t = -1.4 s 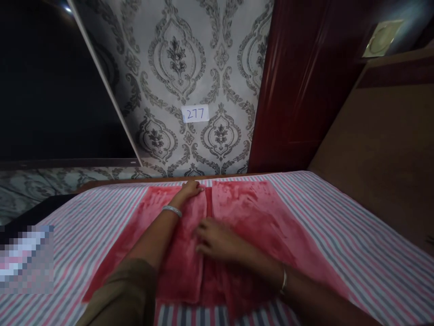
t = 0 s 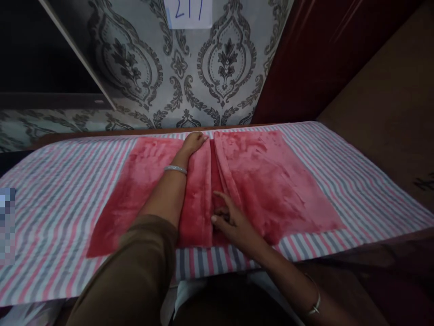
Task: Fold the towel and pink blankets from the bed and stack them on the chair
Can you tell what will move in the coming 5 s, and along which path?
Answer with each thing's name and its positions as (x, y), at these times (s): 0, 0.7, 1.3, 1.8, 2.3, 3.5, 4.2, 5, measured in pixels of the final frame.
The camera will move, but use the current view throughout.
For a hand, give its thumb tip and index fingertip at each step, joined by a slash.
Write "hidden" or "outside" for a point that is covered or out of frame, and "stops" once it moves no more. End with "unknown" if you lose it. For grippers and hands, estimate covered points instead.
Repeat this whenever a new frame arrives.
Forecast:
pink fleece blanket: (216, 188) (215, 190) (214, 190) (218, 187) (221, 188) (221, 186) (219, 195) (262, 203)
left hand: (207, 137)/(201, 142) (201, 136)/(200, 138) (198, 132)/(198, 130) (146, 161)/(137, 147) (133, 183)/(125, 171) (128, 183)/(121, 172) (111, 213)/(109, 196) (242, 122)/(244, 89)
right hand: (210, 217)/(210, 193) (207, 224)/(204, 209) (206, 230)/(202, 210) (205, 229)/(202, 210) (207, 228)/(203, 210) (218, 207)/(215, 206) (205, 195)/(200, 178) (270, 156)/(248, 145)

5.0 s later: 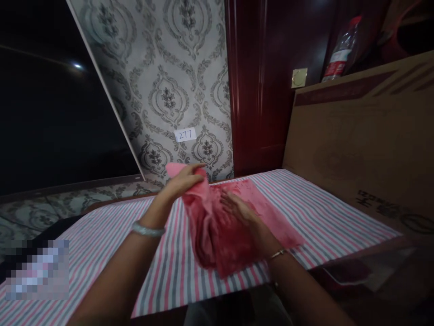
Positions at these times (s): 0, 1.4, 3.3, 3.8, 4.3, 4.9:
pink fleece blanket: (224, 222) (235, 219) (233, 217) (210, 192) (204, 170) (213, 226)
left hand: (201, 179)/(204, 166) (244, 173)/(243, 175) (248, 157)/(241, 162) (170, 135)/(170, 145) (152, 172)/(150, 179) (171, 238)/(174, 234)
right hand: (229, 195)/(221, 191) (275, 220)/(273, 202) (273, 224)/(275, 211) (270, 174)/(263, 155) (258, 173)/(247, 160) (250, 228)/(243, 211)

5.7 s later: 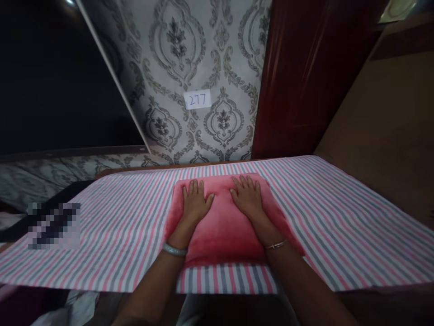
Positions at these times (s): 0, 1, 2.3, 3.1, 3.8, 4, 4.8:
left hand: (211, 194)/(200, 182) (219, 229)/(216, 208) (226, 262)/(235, 240) (209, 263)/(210, 243) (201, 261)/(205, 238) (236, 264)/(246, 240) (253, 265)/(263, 243)
right hand: (233, 190)/(234, 179) (227, 229)/(220, 210) (213, 174)/(210, 173) (181, 194)/(176, 185) (204, 205)/(198, 192) (228, 209)/(220, 193) (243, 172)/(242, 166)

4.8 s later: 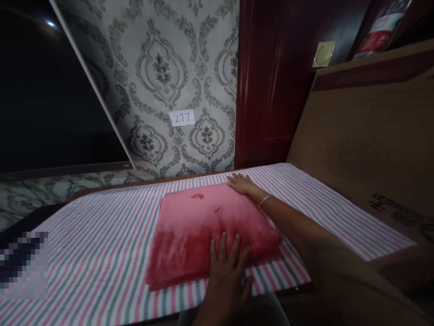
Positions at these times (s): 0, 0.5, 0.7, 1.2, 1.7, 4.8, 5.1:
pink fleece blanket: (209, 229) (209, 229) (209, 229) (209, 229) (209, 229) (208, 221) (215, 206)
left hand: (243, 272)/(249, 248) (231, 277)/(230, 250) (229, 280)/(228, 253) (226, 278)/(230, 253) (195, 282)/(194, 257) unknown
right hand: (228, 182)/(227, 176) (202, 236)/(192, 217) (205, 212)/(199, 200) (222, 185)/(222, 177) (166, 254)/(152, 240) (242, 201)/(238, 186) (249, 175)/(246, 163)

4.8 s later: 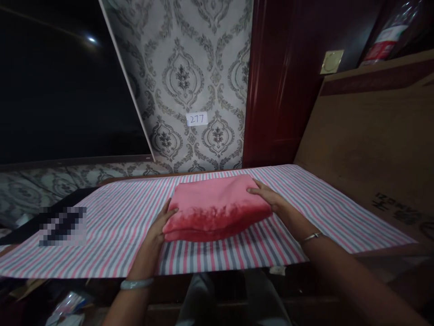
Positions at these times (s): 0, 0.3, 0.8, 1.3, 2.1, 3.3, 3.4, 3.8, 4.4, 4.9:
pink fleece blanket: (216, 206) (223, 192) (229, 208) (229, 208) (229, 209) (226, 209) (225, 209) (221, 205) (204, 213) (205, 216)
right hand: (246, 190)/(244, 178) (254, 169)/(252, 158) (230, 267)/(218, 229) (238, 213)/(233, 210) (234, 242)/(224, 232) (273, 180)/(274, 178) (267, 179)/(267, 178) (259, 178)/(258, 178) (243, 197)/(240, 185) (212, 188)/(212, 182)

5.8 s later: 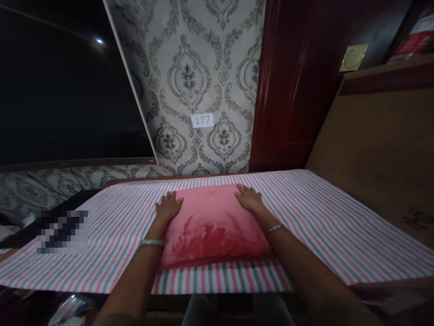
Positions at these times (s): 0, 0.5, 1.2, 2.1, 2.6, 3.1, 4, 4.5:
left hand: (181, 198)/(176, 193) (222, 275)/(224, 245) (217, 267)/(221, 243) (193, 263)/(194, 240) (197, 259)/(197, 236) (237, 267)/(242, 241) (168, 224)/(157, 209) (167, 216)/(160, 213)
right hand: (237, 192)/(238, 185) (200, 214)/(192, 204) (203, 195)/(201, 186) (184, 190)/(184, 189) (201, 217)/(195, 206) (224, 197)/(220, 189) (255, 205)/(247, 209) (250, 210)/(254, 203)

